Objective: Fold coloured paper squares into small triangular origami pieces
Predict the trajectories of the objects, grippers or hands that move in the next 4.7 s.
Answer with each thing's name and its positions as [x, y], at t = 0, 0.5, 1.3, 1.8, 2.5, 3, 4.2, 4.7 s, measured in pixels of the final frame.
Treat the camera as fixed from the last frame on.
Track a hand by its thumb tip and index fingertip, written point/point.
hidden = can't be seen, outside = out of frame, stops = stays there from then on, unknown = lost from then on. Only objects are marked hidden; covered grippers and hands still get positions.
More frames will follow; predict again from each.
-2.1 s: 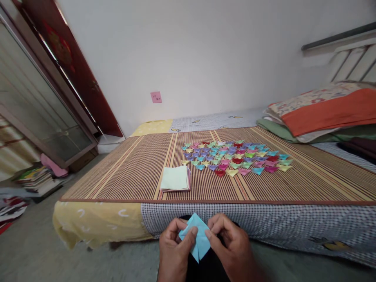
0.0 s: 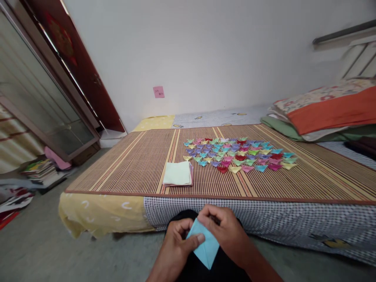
light blue origami paper: [204, 242] [197, 228] [196, 234] [199, 235] [195, 205] [194, 211] [195, 213] [193, 211]
left hand: [207, 234]/[202, 244] [197, 222]/[197, 224] [191, 220]/[188, 229] [194, 222]/[188, 233] [197, 220]/[195, 229] [204, 224]/[200, 219] [199, 217]/[196, 212] [197, 213]/[194, 211]
right hand: [200, 214]/[203, 227] [203, 215]/[206, 229] [208, 213]/[213, 228] [196, 222]/[201, 229] [196, 211]/[196, 218] [203, 210]/[199, 222] [199, 218]/[201, 227] [204, 212]/[207, 216]

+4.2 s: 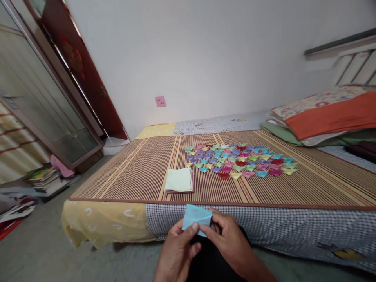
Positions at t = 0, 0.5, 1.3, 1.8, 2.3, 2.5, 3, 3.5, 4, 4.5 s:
light blue origami paper: [197, 219] [194, 217] [198, 220] [197, 221] [196, 219] [200, 223] [200, 225] [202, 224] [205, 229] [202, 225]
left hand: [200, 223]/[198, 217] [198, 219]/[196, 216] [200, 219]/[201, 218] [203, 222]/[201, 218] [201, 220]/[201, 218] [205, 223]/[204, 219] [208, 228]/[205, 226] [206, 228]/[202, 232] [205, 233]/[202, 238] [203, 228]/[202, 234]
right hand: [201, 224]/[203, 233] [205, 218]/[208, 222] [206, 214]/[208, 222] [216, 207]/[211, 204] [204, 228]/[205, 225] [208, 218]/[214, 232] [210, 216]/[210, 229] [206, 228]/[205, 229] [206, 229]/[205, 237] [206, 225]/[211, 240]

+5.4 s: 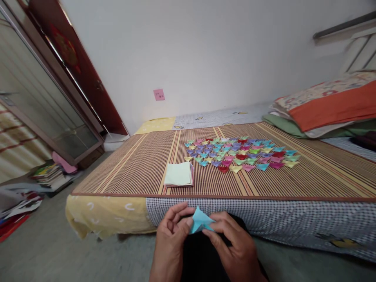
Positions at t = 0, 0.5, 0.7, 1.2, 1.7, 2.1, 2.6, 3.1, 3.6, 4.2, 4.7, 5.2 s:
light blue origami paper: [200, 220] [203, 223] [203, 224] [203, 226] [197, 224] [197, 222] [196, 225] [195, 227] [201, 228] [206, 228] [194, 220] [197, 222]
left hand: [193, 217]/[188, 205] [199, 220]/[198, 223] [198, 220]/[198, 226] [201, 221]/[200, 224] [193, 217]/[192, 221] [190, 214]/[189, 217] [190, 216]/[190, 221] [200, 220]/[195, 217] [206, 232]/[200, 231] [195, 220]/[203, 237] [196, 220]/[194, 232] [199, 224]/[195, 237]
right hand: [209, 226]/[210, 237] [208, 223]/[209, 237] [207, 224]/[208, 237] [203, 225]/[206, 240] [205, 222]/[209, 231] [200, 228]/[201, 228] [200, 225]/[204, 244] [197, 221]/[195, 224] [203, 214]/[206, 223] [206, 212]/[209, 223] [201, 227]/[202, 236] [200, 230]/[203, 244]

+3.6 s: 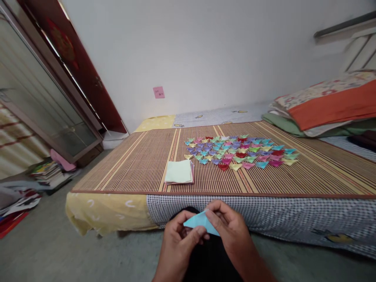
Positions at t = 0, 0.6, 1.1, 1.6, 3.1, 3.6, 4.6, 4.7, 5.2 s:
light blue origami paper: [202, 222] [207, 223] [195, 215] [198, 217] [195, 159] [197, 145] [182, 144] [182, 144] [192, 144]
left hand: [207, 227]/[201, 226] [196, 215]/[204, 231] [198, 215]/[195, 227] [200, 218]/[196, 231] [192, 156]/[192, 158] [196, 142]/[195, 143] [185, 146]/[185, 148] [185, 147]/[187, 151] [192, 145]/[197, 145]
right hand: [205, 209]/[207, 218] [207, 207]/[210, 218] [202, 222]/[203, 231] [201, 224]/[204, 238] [195, 149]/[194, 159] [199, 138]/[198, 142] [188, 145]/[190, 147] [187, 146]/[186, 143] [195, 144]/[191, 142]

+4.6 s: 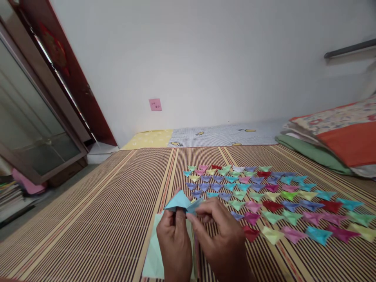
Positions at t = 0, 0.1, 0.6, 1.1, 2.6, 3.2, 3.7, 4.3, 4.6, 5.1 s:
light blue origami paper: [182, 202] [182, 203] [200, 203] [206, 206] [195, 219] [195, 208] [201, 211] [203, 215] [201, 219] [209, 213]
left hand: [187, 205]/[187, 203] [187, 206]/[190, 212] [202, 209]/[209, 205] [211, 211]/[202, 193] [188, 197]/[189, 192] [188, 199]/[190, 194] [196, 203]/[199, 217] [202, 207]/[205, 216] [205, 210]/[207, 218] [217, 219]/[220, 224]
right hand: [195, 210]/[198, 218] [192, 211]/[191, 207] [207, 205]/[199, 198] [208, 205]/[201, 198] [200, 215]/[186, 206] [197, 202]/[200, 210] [204, 199]/[202, 208] [205, 202]/[203, 209] [200, 206]/[197, 209] [211, 196]/[211, 204]

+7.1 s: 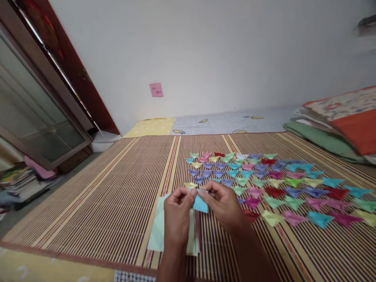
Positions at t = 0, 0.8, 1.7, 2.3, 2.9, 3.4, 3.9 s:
light blue origami paper: [200, 202] [196, 195] [198, 198] [197, 191] [197, 195] stops
left hand: [197, 189]/[193, 197] [190, 194]/[194, 186] [198, 196]/[201, 195] [194, 192]/[194, 192] [196, 190]/[195, 193] [194, 189]/[191, 193] [193, 189]/[188, 192]
right hand: [197, 191]/[202, 197] [205, 197]/[199, 189] [199, 195]/[196, 196] [199, 189]/[198, 193] [198, 189]/[199, 197] [198, 189]/[200, 195] [199, 188]/[202, 194]

